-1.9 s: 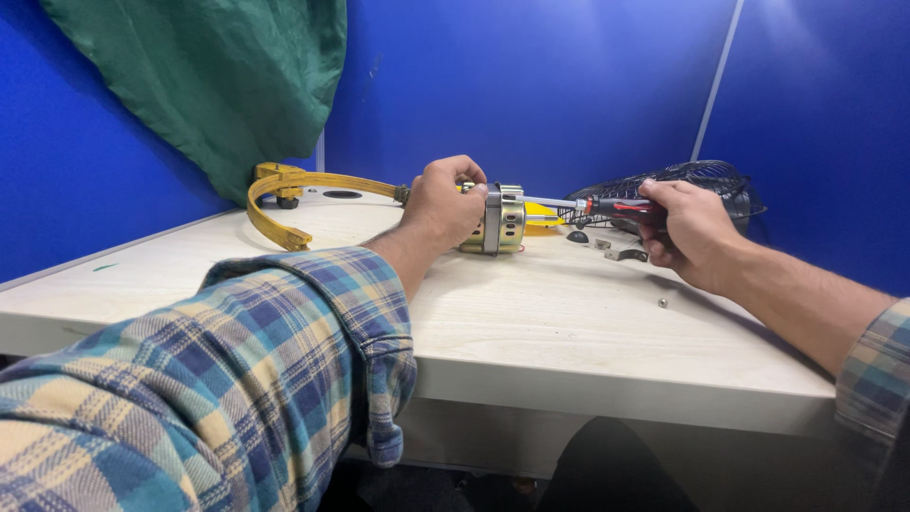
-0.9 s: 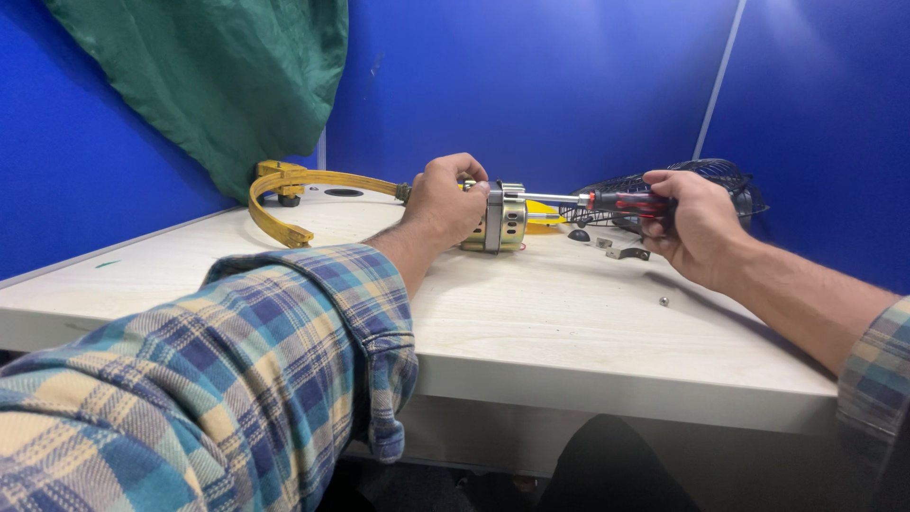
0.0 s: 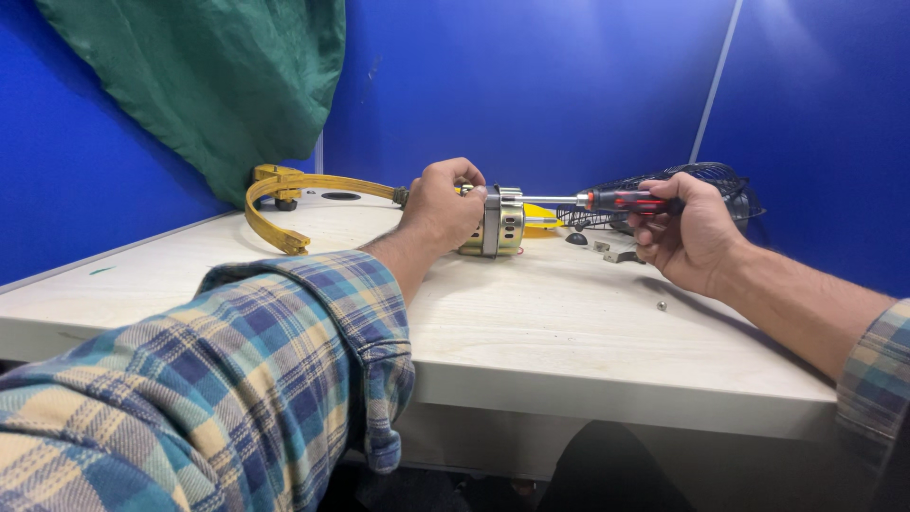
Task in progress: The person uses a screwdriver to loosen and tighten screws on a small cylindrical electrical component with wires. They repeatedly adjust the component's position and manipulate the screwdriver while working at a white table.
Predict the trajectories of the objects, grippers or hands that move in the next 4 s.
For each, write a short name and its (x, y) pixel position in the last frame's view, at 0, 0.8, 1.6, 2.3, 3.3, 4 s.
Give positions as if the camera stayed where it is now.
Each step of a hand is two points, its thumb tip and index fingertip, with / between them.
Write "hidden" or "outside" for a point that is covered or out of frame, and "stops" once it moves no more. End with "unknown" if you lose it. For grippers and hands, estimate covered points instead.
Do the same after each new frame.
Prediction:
right hand: (659, 188)/(643, 188) (663, 182)/(649, 181) (668, 163)/(639, 183) (656, 170)/(637, 184) (648, 182)/(640, 201) (656, 175)/(639, 194)

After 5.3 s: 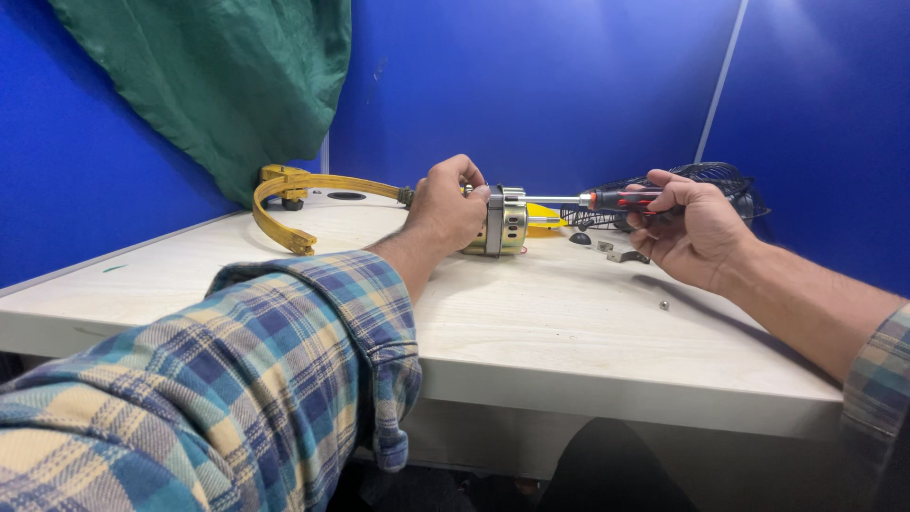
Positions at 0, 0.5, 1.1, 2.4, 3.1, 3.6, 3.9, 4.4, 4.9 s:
right hand: (653, 201)/(644, 172) (653, 180)/(647, 194) (670, 166)/(645, 198) (649, 189)/(650, 175) (656, 184)/(657, 171) (653, 198)/(646, 174) (657, 194)/(652, 177) stops

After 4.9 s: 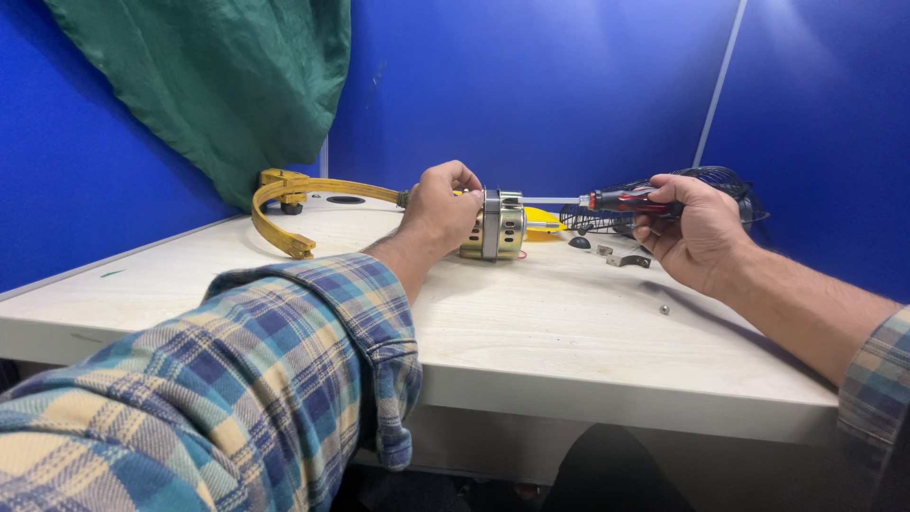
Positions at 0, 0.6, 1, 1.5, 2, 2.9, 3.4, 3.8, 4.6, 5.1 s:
red and black screwdriver: (601, 201) (603, 201) (602, 204) (604, 203) (615, 200) (621, 205) (632, 201) (634, 199) (636, 198) (630, 204)
left hand: (476, 193)/(478, 196) (479, 196)/(478, 195) (479, 195)/(478, 196) (477, 196)/(478, 197) (477, 199)/(476, 201) (471, 201)/(472, 208) (521, 189)/(524, 200) (537, 207)/(541, 211) (539, 207)/(538, 209) (533, 210)/(532, 213)
right hand: (655, 192)/(654, 182) (657, 192)/(658, 187) (652, 195)/(655, 187) (655, 196)/(657, 188) (670, 191)/(674, 188) (676, 193)/(682, 192) (688, 191)/(697, 192) (688, 193)/(697, 194) (688, 192)/(698, 194) (680, 195)/(687, 199)

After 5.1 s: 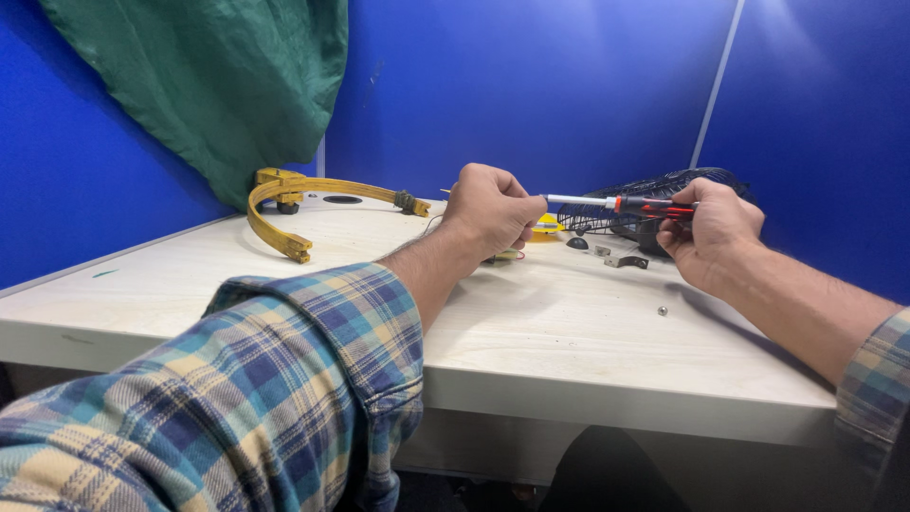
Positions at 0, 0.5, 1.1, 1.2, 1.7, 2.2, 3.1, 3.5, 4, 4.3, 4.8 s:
red and black screwdriver: (628, 205) (579, 250) stops
small metal screw: hidden hidden hidden (566, 252) (575, 226) (570, 222) (573, 225) (568, 237) (561, 241) (564, 242) (580, 224)
left hand: (532, 210)/(531, 213) (538, 210)/(534, 216) (563, 248)/(555, 249) (563, 250)/(554, 250) (550, 221)/(554, 208) (558, 220)/(557, 211) (566, 214)/(554, 229) (566, 223)/(557, 245) (562, 226)/(556, 226) (569, 223)/(560, 228) (571, 220)/(546, 235)
right hand: (678, 195)/(686, 199) (605, 265)/(611, 254) (574, 246)/(569, 243) (575, 243)/(572, 243) (590, 227)/(601, 224) (588, 222)/(603, 228) (585, 223)/(583, 214) (585, 233)/(582, 217) (567, 244)/(566, 244) (569, 244)/(571, 248) (581, 223)/(577, 241)

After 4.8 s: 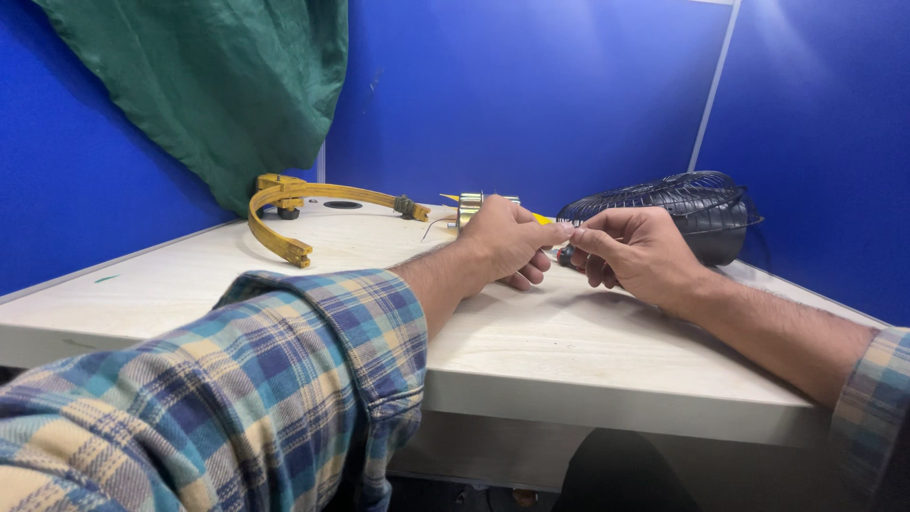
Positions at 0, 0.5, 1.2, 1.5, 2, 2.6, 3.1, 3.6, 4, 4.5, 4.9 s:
small metal screw: (576, 230) (578, 230) (569, 232) (568, 240) (565, 246) stops
left hand: (567, 227)/(542, 242) (573, 226)/(544, 251) (562, 229)/(545, 248) (568, 232)/(554, 251) stops
right hand: (576, 230)/(572, 248) (579, 233)/(573, 248) (578, 233)/(574, 250) (575, 239)/(575, 256) (569, 247)/(571, 262) (569, 256)/(572, 259) (574, 249)/(568, 252) (573, 244)/(573, 262) (575, 239)/(567, 259) (567, 252)/(563, 266) (566, 248)/(563, 264)

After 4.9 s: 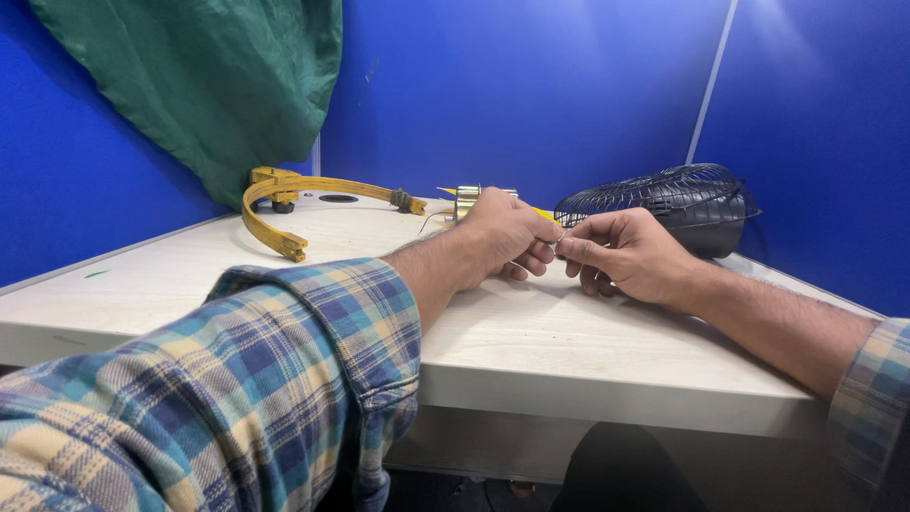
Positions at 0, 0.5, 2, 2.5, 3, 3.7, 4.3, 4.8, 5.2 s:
small metal screw: (559, 242) (557, 232) (557, 233) (556, 233) (557, 227) (563, 219) (574, 220) (578, 225) (582, 229)
left hand: (563, 233)/(553, 241) (547, 234)/(550, 228) (541, 232)/(541, 236) (546, 229)/(543, 233) (540, 223)/(543, 228) (552, 216)/(551, 225) (566, 218)/(566, 232) (570, 221)/(569, 239) (573, 226)/(571, 233)
right hand: (562, 243)/(559, 259) (568, 232)/(563, 250) (570, 247)/(561, 245) (573, 248)/(561, 241) (590, 236)/(580, 195) (577, 224)/(562, 230) (580, 224)/(576, 237) (583, 228)/(581, 235) (587, 220)/(587, 253)

